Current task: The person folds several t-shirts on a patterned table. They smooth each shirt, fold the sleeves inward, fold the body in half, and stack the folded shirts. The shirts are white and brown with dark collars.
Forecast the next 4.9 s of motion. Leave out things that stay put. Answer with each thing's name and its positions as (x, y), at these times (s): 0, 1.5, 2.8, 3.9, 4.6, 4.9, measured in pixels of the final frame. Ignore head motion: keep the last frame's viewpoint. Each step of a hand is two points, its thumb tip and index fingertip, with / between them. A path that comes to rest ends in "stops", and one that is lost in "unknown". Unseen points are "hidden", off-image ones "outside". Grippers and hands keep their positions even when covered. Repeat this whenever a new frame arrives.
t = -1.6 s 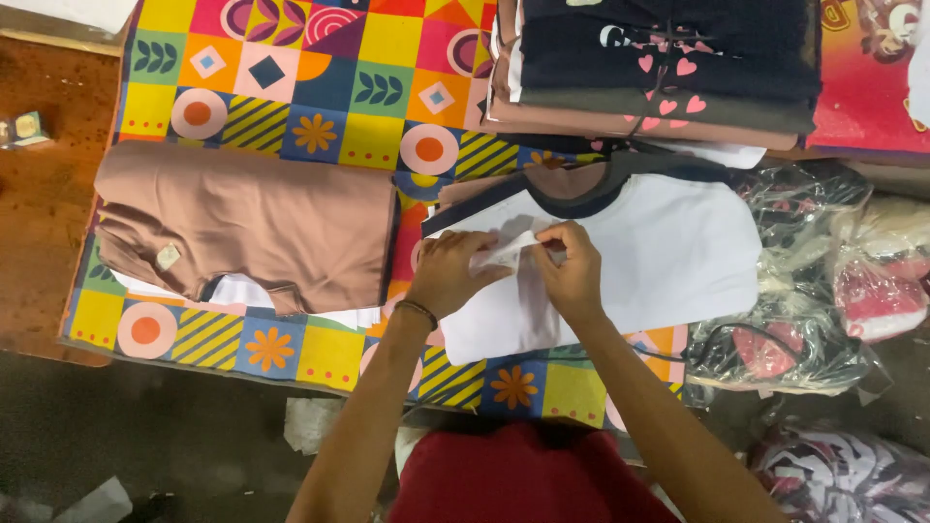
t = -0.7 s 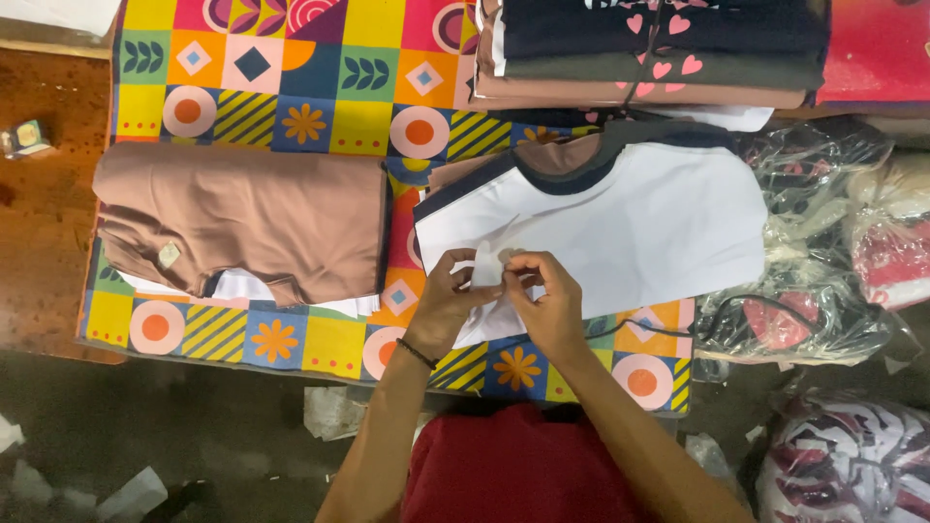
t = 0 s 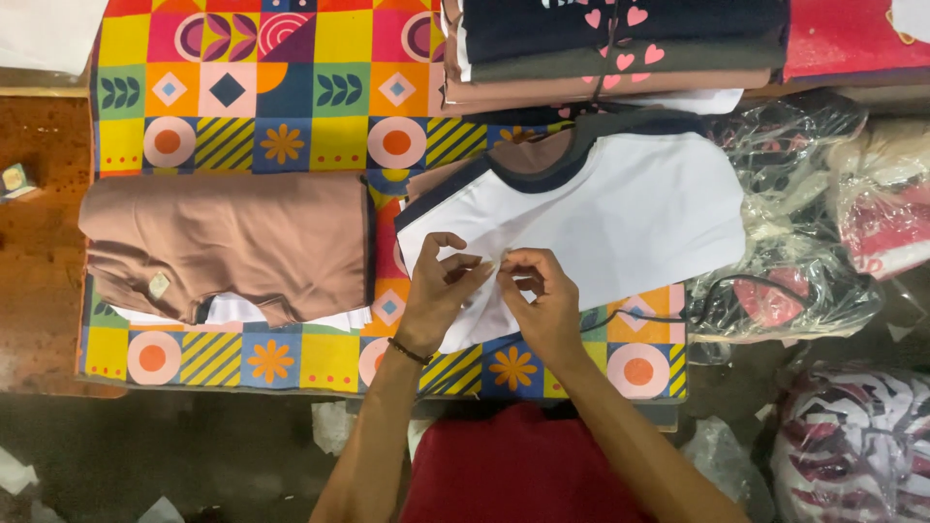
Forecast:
small cream sticker label: (497, 264) (502, 280) (508, 265) (509, 265) (523, 266) (518, 271)
left hand: (492, 269)/(464, 248) (497, 283)/(481, 276) (473, 261)/(456, 260) (485, 271)/(460, 258) (498, 273)/(470, 264) (489, 271)/(464, 261)
right hand: (502, 275)/(508, 257) (515, 281)/(531, 271) (530, 260)/(556, 244) (511, 274)/(543, 258) (520, 280)/(546, 263) (525, 282)/(553, 261)

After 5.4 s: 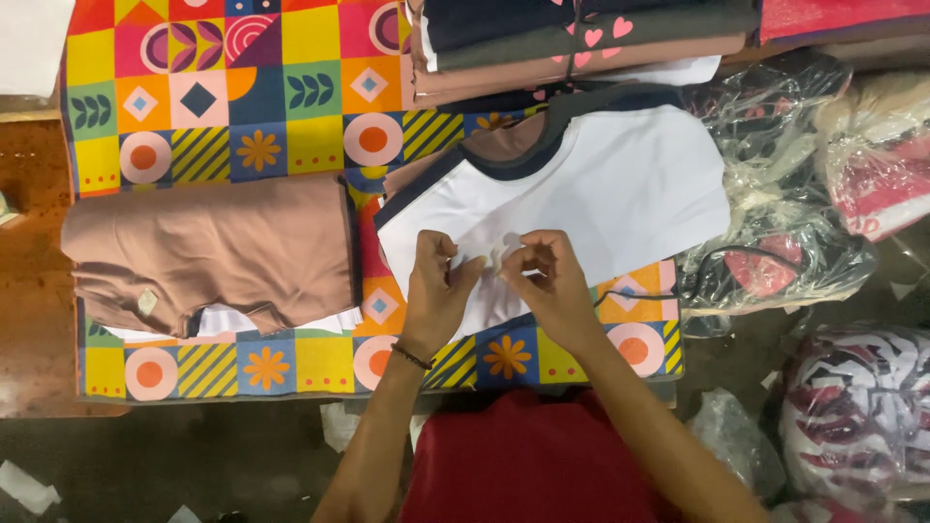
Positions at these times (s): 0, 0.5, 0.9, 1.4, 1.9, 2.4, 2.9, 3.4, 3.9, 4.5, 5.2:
folded stack of brown and white shirts: (558, 211) (558, 211) (556, 211) (553, 209) (549, 210) (540, 212) (547, 217) (546, 218) (543, 214) (539, 207) (534, 214)
small cream sticker label: (496, 259) (500, 251) (516, 238) (575, 166) (605, 118) (632, 72) (661, 108) (630, 195) (600, 209) (471, 223) (462, 230)
left hand: (474, 259)/(449, 253) (490, 266)/(457, 252) (465, 261)/(435, 248) (430, 249)/(401, 231) (427, 245)/(404, 226) (425, 204)/(418, 197) (514, 223)/(502, 147) (467, 210)/(455, 163) (455, 213)/(452, 188) (496, 257)/(496, 267) (462, 269)/(464, 263)
right hand: (505, 271)/(524, 242) (499, 263)/(510, 238) (525, 239)/(542, 204) (594, 166)/(611, 140) (545, 181)/(531, 152) (649, 75)/(650, 60) (679, 117)/(696, 93) (645, 199)/(677, 169) (619, 208)/(642, 182) (482, 214)/(469, 212) (475, 244)/(455, 241)

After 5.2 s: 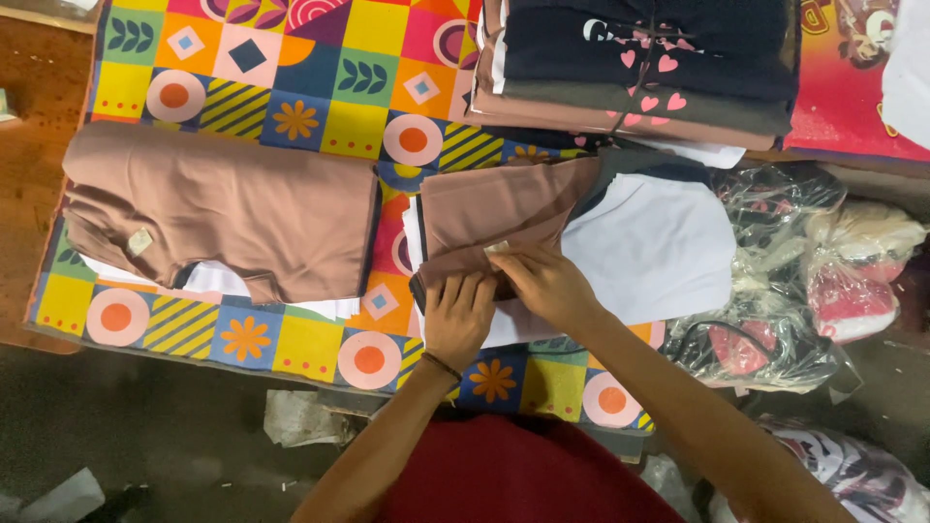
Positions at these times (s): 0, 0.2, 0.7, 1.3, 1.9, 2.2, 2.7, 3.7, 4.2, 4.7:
folded stack of brown and white shirts: (570, 250) (570, 252) (571, 252) (573, 251) (571, 252) (567, 255) (568, 249) (631, 106) (583, 173) (565, 226)
small cream sticker label: (497, 248) (494, 253) (512, 264) (534, 276) stops
left hand: (488, 285)/(491, 280) (484, 285)/(491, 260) (486, 289)/(486, 269) (491, 296)/(493, 254) (489, 247)/(489, 235) (493, 232)/(482, 222) (502, 284)/(510, 270) outside (437, 81)/(466, 34) (486, 294)/(505, 283)
right hand: (508, 264)/(491, 257) (518, 277)/(496, 257) (507, 308)/(499, 235) (539, 303)/(522, 259) (534, 263)/(520, 185) (549, 248)/(554, 209) (671, 241)/(661, 201) unknown

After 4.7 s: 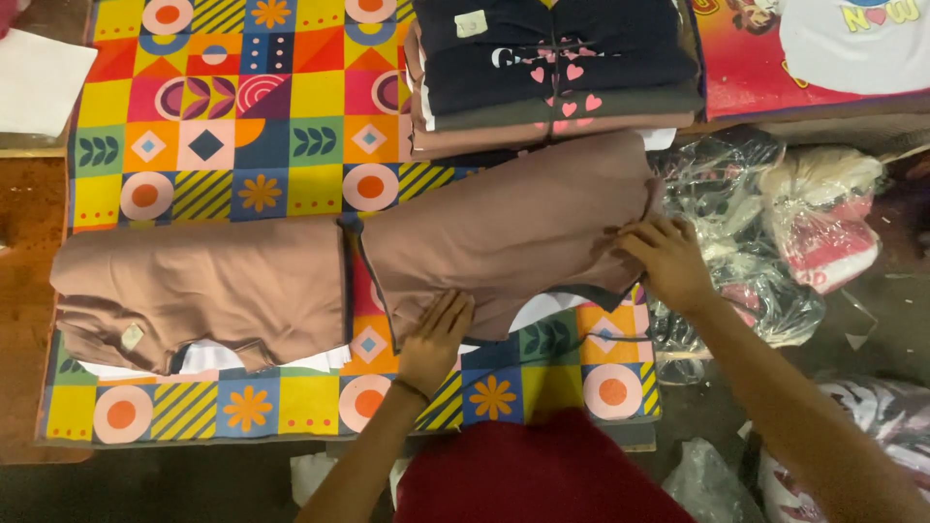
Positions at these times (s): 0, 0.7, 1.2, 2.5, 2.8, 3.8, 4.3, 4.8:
folded stack of brown and white shirts: (516, 237) (516, 242) (522, 245) (262, 157) (191, 164) (250, 155) (241, 160) (241, 160)
small cream sticker label: (437, 293) (437, 293) (437, 293) outside outside hidden (173, 202) (173, 202)
folded stack of white, dark and brown shirts: hidden hidden hidden (505, 252) (505, 252) (505, 252) (520, 257) (729, 209)
left hand: (454, 317)/(470, 302) (447, 340)/(441, 304) (421, 250)/(402, 195) (109, 228)/(72, 167) outside (204, 188)/(176, 151) unknown
right hand: (640, 274)/(622, 246) (606, 255)/(611, 209) (584, 186)/(568, 135) unknown

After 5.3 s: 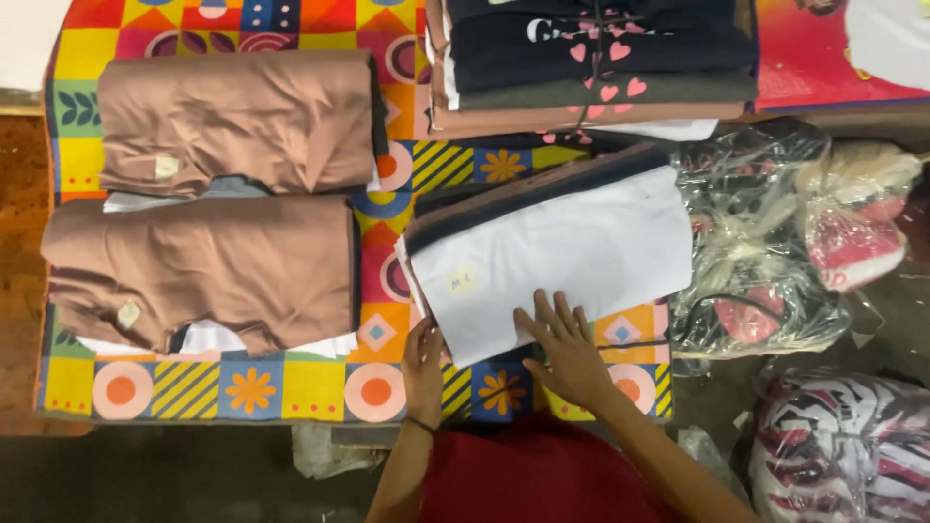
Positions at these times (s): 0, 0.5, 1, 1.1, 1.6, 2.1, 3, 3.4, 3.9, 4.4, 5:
small cream sticker label: (462, 280) (462, 280) (462, 280) (462, 280) (472, 279) (489, 271) (500, 287) (494, 282) (501, 265) (498, 269) (590, 233)
left hand: (433, 330)/(427, 318) (431, 283)/(425, 279) (437, 267)/(422, 251) (448, 259)/(430, 246) (424, 266)/(419, 270) (460, 285)/(432, 284) (464, 283)/(437, 285) (466, 281)/(444, 281) (439, 265)/(437, 271) (433, 265)/(428, 272) (406, 246)/(397, 246)
right hand: (529, 360)/(515, 311) (469, 254)/(485, 244) (497, 244)/(492, 246) (499, 242)/(492, 246) (468, 280)/(469, 275) (475, 291)/(480, 276) (493, 283)/(519, 279) (476, 288)/(484, 291) (489, 277)/(487, 285) (503, 275)/(505, 280) (614, 235)/(610, 238)

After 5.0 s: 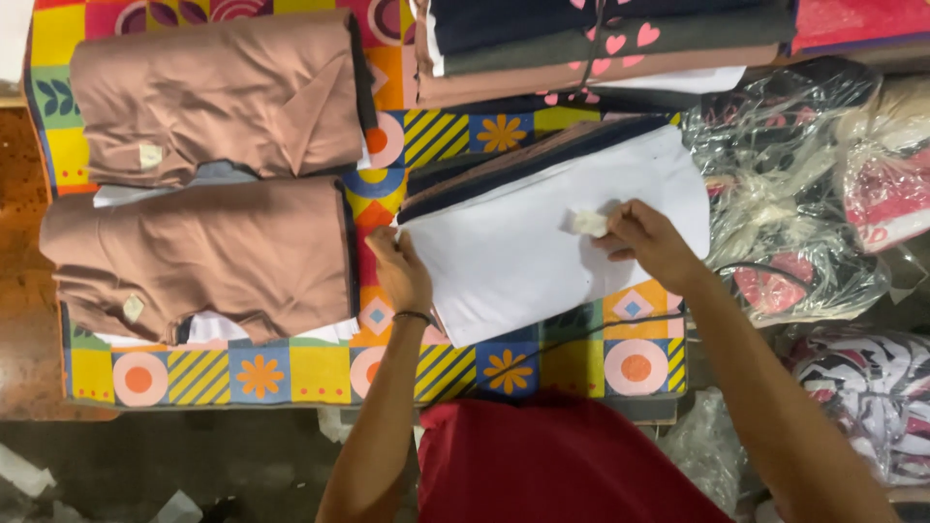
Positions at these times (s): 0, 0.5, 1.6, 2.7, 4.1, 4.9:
folded stack of white, dark and brown shirts: (552, 227) (556, 227) (512, 216) (519, 230) (524, 227) (601, 208)
small cream sticker label: (589, 224) hidden (816, 179) (645, 253) hidden hidden
left hand: (401, 233)/(391, 233) (601, 304)/(612, 278) (423, 285)/(413, 272) (436, 235)/(450, 214) (441, 218)/(454, 201) (117, 294)/(222, 200)
right hand: (622, 213)/(618, 217) (734, 251)/(731, 247) (811, 211)/(805, 216) (667, 267)/(665, 270) (536, 240)/(548, 186) unknown

